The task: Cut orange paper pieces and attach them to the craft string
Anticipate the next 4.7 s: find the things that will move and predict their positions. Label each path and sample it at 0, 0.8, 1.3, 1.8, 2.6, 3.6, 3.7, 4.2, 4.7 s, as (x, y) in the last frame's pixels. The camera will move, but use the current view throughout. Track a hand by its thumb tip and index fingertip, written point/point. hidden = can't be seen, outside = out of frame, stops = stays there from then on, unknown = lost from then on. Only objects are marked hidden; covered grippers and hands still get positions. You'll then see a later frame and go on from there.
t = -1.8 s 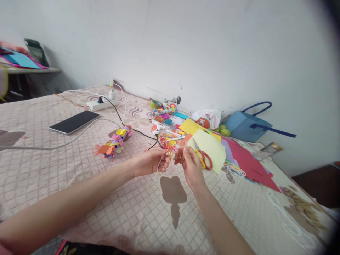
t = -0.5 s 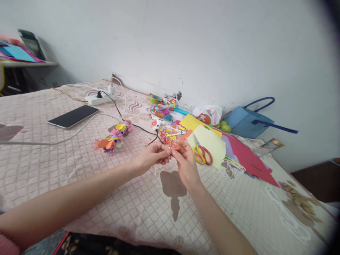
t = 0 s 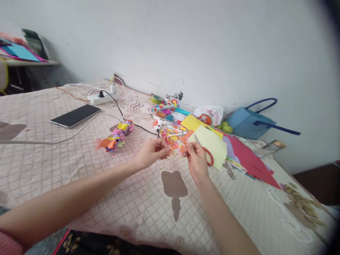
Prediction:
small orange paper piece: (183, 149) (185, 150) (171, 155) (171, 152) (167, 160) (169, 157) (168, 156) stops
left hand: (173, 150)/(168, 152) (167, 150)/(166, 152) (169, 157)/(167, 159) (169, 152)/(166, 153) (167, 157)/(164, 157) (169, 155)/(167, 155) (169, 154)/(166, 153) (169, 150)/(165, 151) (170, 151)/(166, 151)
right hand: (188, 143)/(189, 148) (197, 141)/(194, 152) (173, 155)/(173, 148) (180, 148)/(181, 148) (186, 146)/(186, 151) (169, 162)/(170, 149) (171, 160)/(171, 147) (179, 159)/(175, 152) (181, 160)/(176, 153)

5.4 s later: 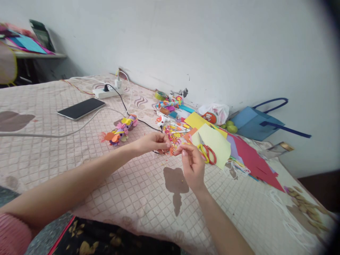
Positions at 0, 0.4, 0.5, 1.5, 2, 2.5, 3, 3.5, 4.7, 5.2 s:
yellow and red scissors: (206, 152) (206, 152) (205, 150) (200, 149) (181, 168) (180, 167) stops
small orange paper piece: (172, 151) (170, 148) (168, 146) (166, 146) (163, 133) stops
white craft string: (168, 145) (167, 144) (166, 144) (162, 142) (157, 129) stops
left hand: (174, 147)/(170, 148) (172, 145)/(167, 146) (170, 142)/(166, 144) (168, 141)/(164, 143) (162, 130)/(158, 131) (162, 129)/(159, 130) (161, 128)/(158, 129) (160, 127)/(157, 128) (162, 129)/(158, 130) (163, 130)/(159, 130)
right hand: (184, 152)/(181, 147) (201, 141)/(201, 147) (207, 142)/(208, 145) (199, 150)/(193, 151) (180, 171)/(178, 173) unknown

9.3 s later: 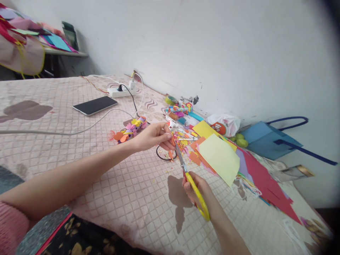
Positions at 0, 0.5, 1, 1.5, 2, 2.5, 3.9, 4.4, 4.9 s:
yellow and red scissors: (189, 179) (189, 179) (189, 179) (189, 179) (189, 181) (204, 167) (216, 169) stops
small orange paper piece: (173, 140) (173, 140) (173, 140) (173, 140) (172, 140) (170, 141) (176, 158) (175, 160) (175, 162)
white craft string: (167, 133) (167, 133) (167, 133) (167, 133) (166, 134) (172, 140) (169, 151) (170, 153) (172, 154)
left hand: (174, 137)/(169, 136) (175, 138)/(170, 136) (174, 138)/(170, 137) (174, 137)/(169, 137) (173, 137)/(168, 138) (170, 138)/(166, 139) (175, 151)/(169, 154) (177, 154)/(173, 156) (178, 157)/(174, 159)
right hand: (179, 181)/(186, 187) (180, 181)/(185, 186) (182, 180)/(185, 186) (184, 183)/(184, 187) (187, 184)/(183, 188) (197, 167)/(198, 169) (187, 157)/(182, 161) (176, 159)/(180, 158) (175, 161)/(180, 158)

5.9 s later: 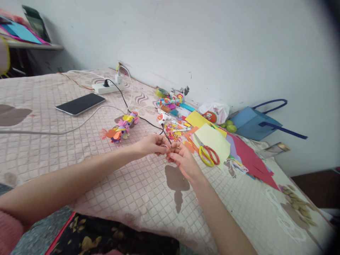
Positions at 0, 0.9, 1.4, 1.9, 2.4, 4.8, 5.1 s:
yellow and red scissors: (207, 154) (207, 154) (207, 154) (207, 154) (205, 153) hidden (178, 166)
small orange paper piece: (169, 154) (169, 154) (169, 155) (170, 154) (169, 152) (160, 127) (160, 127)
white craft string: (165, 146) (167, 147) (168, 148) (171, 149) (151, 156) (151, 121) (151, 121)
left hand: (171, 151)/(170, 148) (172, 150)/(171, 151) (172, 151)/(170, 151) (172, 149)/(170, 149) (171, 148)/(169, 148) (162, 123)/(157, 124) (161, 123)/(157, 124)
right hand: (169, 154)/(173, 148) (170, 156)/(172, 148) (169, 156)/(171, 147) (167, 163)/(167, 146) (203, 150)/(208, 150) unknown

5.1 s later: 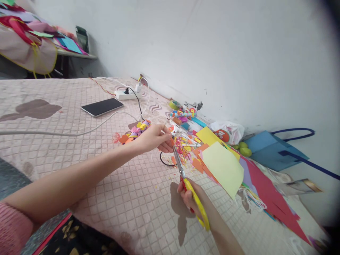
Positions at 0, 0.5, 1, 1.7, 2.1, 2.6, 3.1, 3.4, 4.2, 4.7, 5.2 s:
right hand: (186, 191)/(181, 194) (183, 190)/(180, 192) (183, 188)/(179, 192) (180, 186)/(180, 191) (179, 185)/(181, 192) (177, 185)/(183, 193) (180, 184)/(181, 193) (179, 185)/(181, 192) (177, 185)/(183, 193) (180, 185)/(181, 192) (180, 185)/(182, 193)

